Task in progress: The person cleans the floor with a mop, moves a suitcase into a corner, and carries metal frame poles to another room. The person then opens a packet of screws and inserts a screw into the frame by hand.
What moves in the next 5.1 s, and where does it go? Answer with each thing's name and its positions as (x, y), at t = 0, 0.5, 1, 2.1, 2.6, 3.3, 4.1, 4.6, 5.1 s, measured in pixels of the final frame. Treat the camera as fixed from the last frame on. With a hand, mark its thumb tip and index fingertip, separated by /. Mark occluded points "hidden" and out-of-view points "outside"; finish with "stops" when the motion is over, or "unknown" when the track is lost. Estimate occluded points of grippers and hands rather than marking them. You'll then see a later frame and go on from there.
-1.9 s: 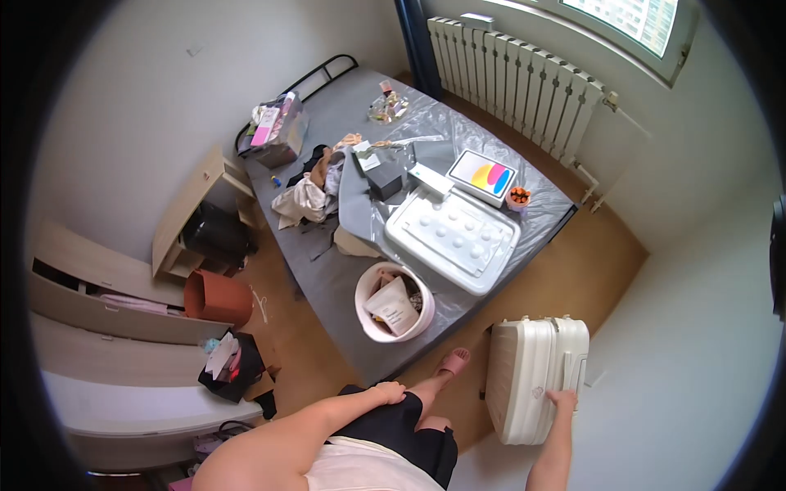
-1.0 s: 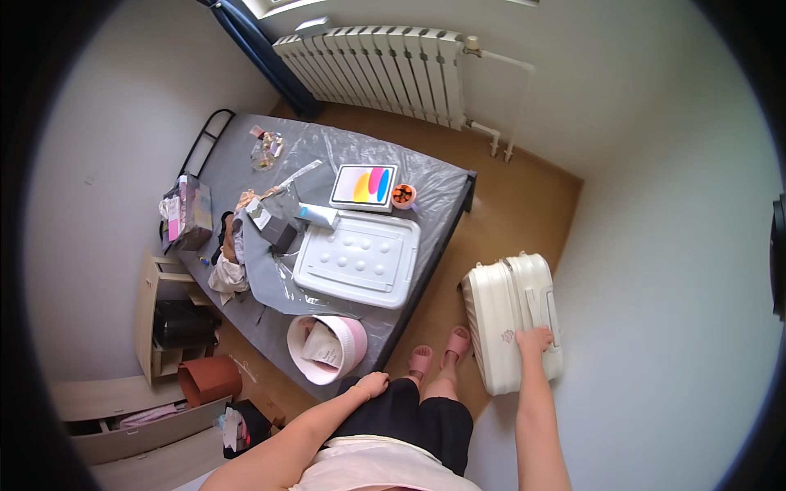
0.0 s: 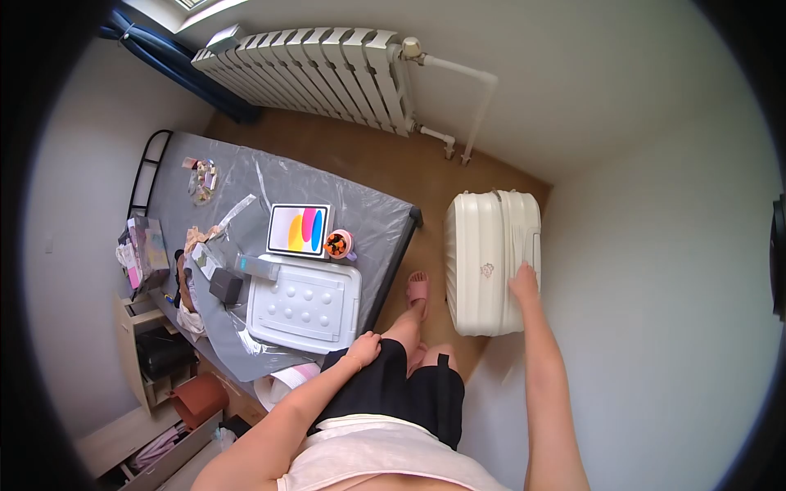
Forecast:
cream hard-shell suitcase: (494, 263) (474, 195) (441, 159) (347, 123) (289, 114) (236, 107) (197, 110) (187, 110) (182, 111)
left hand: (378, 344)/(378, 340) (380, 319)/(379, 320) (417, 297)/(416, 296) (350, 151)/(329, 166) (286, 140)/(281, 152) (232, 130)/(229, 140) (192, 128)/(191, 136) (182, 127)/(181, 135) (178, 126)/(178, 133)
right hand: (513, 280)/(521, 269) (499, 207)/(501, 194) (464, 159)/(462, 148) (344, 114)/(357, 110) (285, 105)/(298, 99) (231, 100)/(240, 95) (197, 106)/(203, 100) (185, 106)/(191, 101) (182, 106)/(184, 100)

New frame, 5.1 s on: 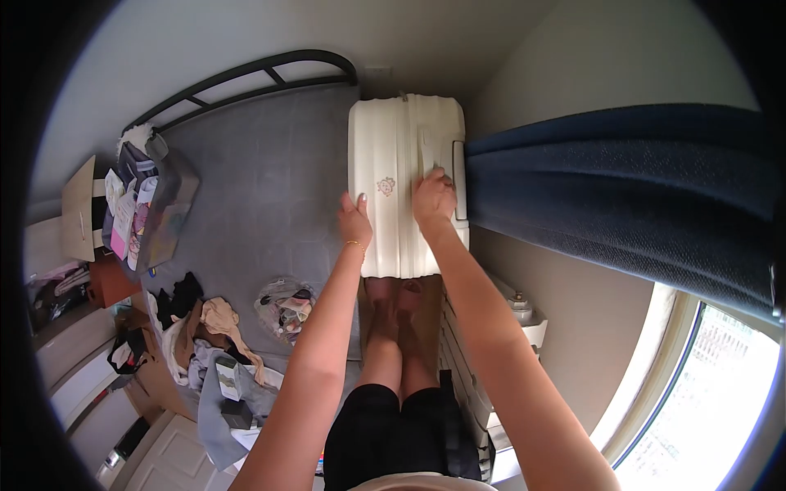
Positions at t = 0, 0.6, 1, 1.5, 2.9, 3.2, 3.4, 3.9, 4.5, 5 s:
cream hard-shell suitcase: (405, 187) (425, 175) (421, 176) (416, 175) (437, 132) (438, 134) (443, 132) (457, 127) (466, 135) (461, 132)
dark blue curtain: (614, 190) (614, 190) (614, 190) (614, 190) (587, 266) (603, 337) (588, 332) (605, 303) stops
left hand: (363, 197)/(348, 191) (407, 203)/(385, 203) (407, 203)/(387, 202) (404, 201)/(381, 200) (392, 130)/(379, 121) (394, 127)/(382, 120) (400, 125)/(387, 120) (422, 123)/(406, 117) (438, 140)/(421, 133) (438, 141)/(420, 133)
right hand: (419, 179)/(438, 180) (455, 176)/(462, 155) (457, 175)/(462, 154) (455, 181)/(464, 154) (433, 226)/(436, 208) (471, 255)/(479, 249) (451, 260)/(457, 261) (466, 214)/(490, 202) (495, 221)/(512, 211) (498, 221)/(519, 212)

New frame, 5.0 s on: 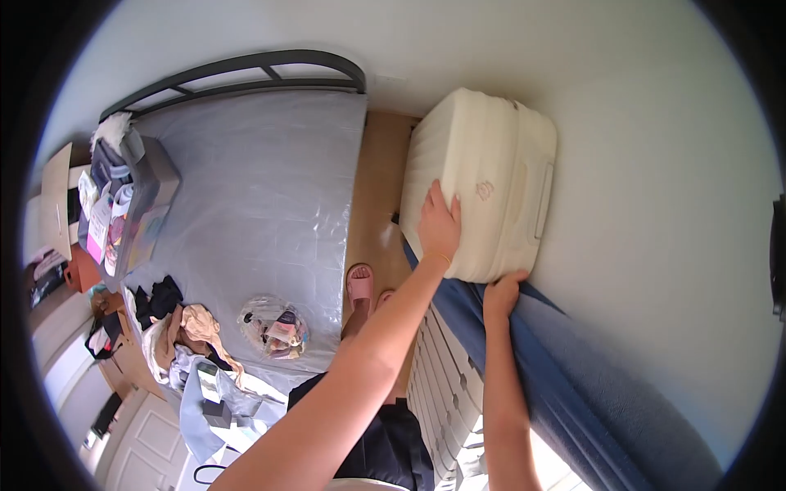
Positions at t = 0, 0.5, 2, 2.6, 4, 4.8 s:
cream hard-shell suitcase: (479, 184) (474, 181) (482, 175) (475, 170) (446, 190) (446, 190)
dark blue curtain: (577, 393) (577, 393) (591, 406) (373, 444) stops
left hand: (455, 199)/(435, 183) (455, 210)/(434, 189) (438, 226)/(419, 200) (355, 362)/(354, 363) (307, 462)/(307, 458) (325, 486)/(326, 484)
right hand: (497, 279)/(519, 275) (506, 214)/(532, 200) (463, 313)/(475, 302) (454, 233)/(479, 199) (382, 442)/(380, 437) (380, 460)/(384, 455)

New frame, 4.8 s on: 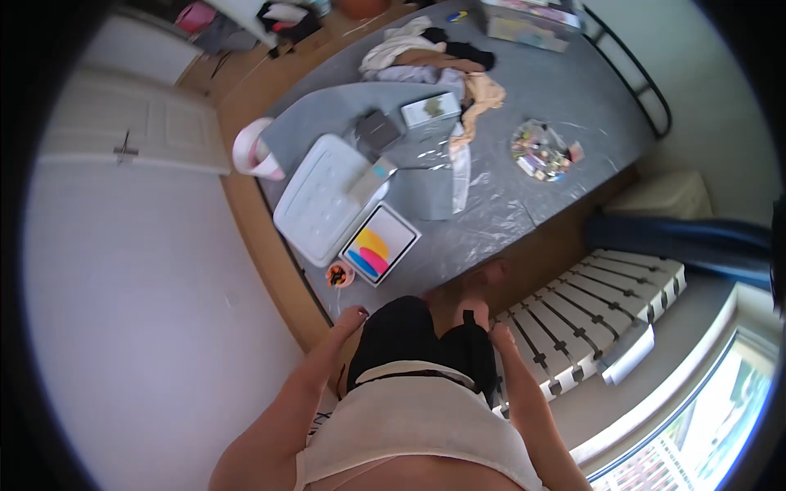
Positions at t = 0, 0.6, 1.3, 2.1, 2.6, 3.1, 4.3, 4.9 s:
left hand: (366, 312)/(367, 314) (388, 408)/(390, 407) (317, 408)/(317, 408) (255, 342)/(257, 341) (214, 275)/(218, 275) (186, 180)/(191, 177) (166, 60)/(167, 59) (136, 25)/(135, 24)
right hand: (488, 330)/(491, 330) (473, 283)/(477, 282) (340, 340)/(347, 335) (318, 317)/(325, 314) (214, 178)/(216, 182) (284, 183)/(287, 182) (216, 46)/(218, 45) (201, 41)/(204, 42)

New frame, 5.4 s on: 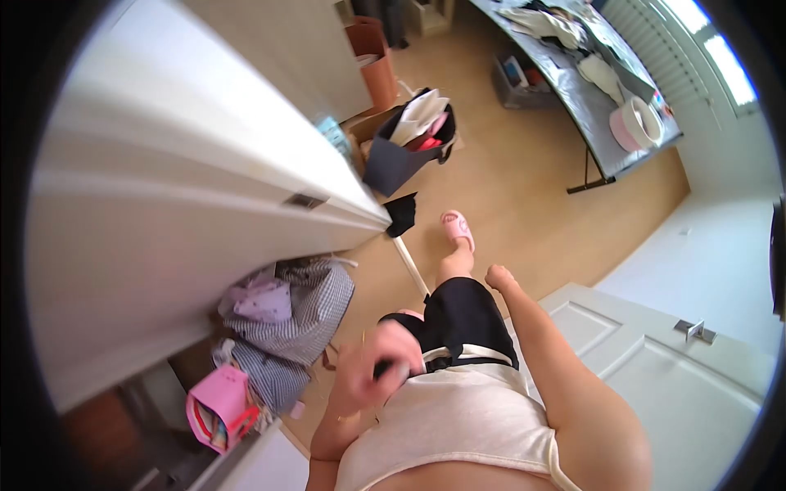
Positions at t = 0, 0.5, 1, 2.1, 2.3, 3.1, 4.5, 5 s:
dark paper shopping bag with folded bags inside: (410, 141) (410, 141) (411, 128) (364, 128) (360, 128) (395, 135) stops
small white plastic packet: hidden hidden hidden hidden hidden (445, 131) (312, 420) (292, 445)
left hand: (409, 360)/(411, 365) (463, 188)/(459, 185) (415, 145)/(412, 148) (338, 137)/(332, 141) (334, 140)/(329, 142) (406, 119)/(405, 115) (308, 421)/(312, 423) (287, 448)/(292, 446)
right hand: (491, 275)/(491, 274) (505, 189)/(505, 194) (492, 188)/(488, 191) (415, 143)/(415, 141) (411, 153)/(410, 154) (451, 123)/(449, 123) (312, 422)/(307, 412) (287, 441)/(292, 439)

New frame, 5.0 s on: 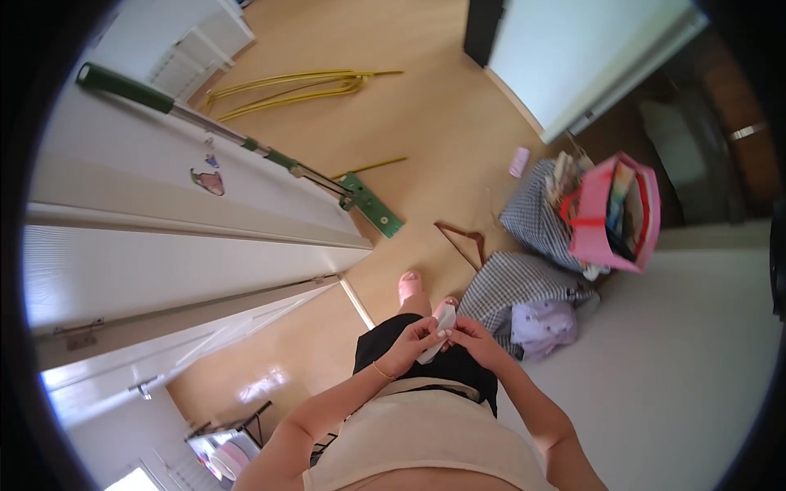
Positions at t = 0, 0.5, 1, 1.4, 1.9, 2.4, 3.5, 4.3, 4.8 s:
small white plastic packet: (438, 331) (418, 220) (420, 125) (445, 75) (427, 38) (407, 25) (397, 20) (446, 88) hidden
left hand: (444, 333)/(435, 340) (398, 237)/(400, 227) (427, 120)/(422, 117) (444, 55)/(436, 51) (423, 26)/(424, 29) (394, 13)/(396, 17) (399, 22)/(403, 25) (461, 78)/(455, 84) unknown
right hand: (448, 333)/(442, 332) (437, 231)/(442, 225) (436, 122)/(431, 116) (438, 104)/(435, 103) (422, 66)/(420, 69) (407, 51)/(409, 56) (411, 14)/(414, 17) (391, 113)/(394, 113) unknown

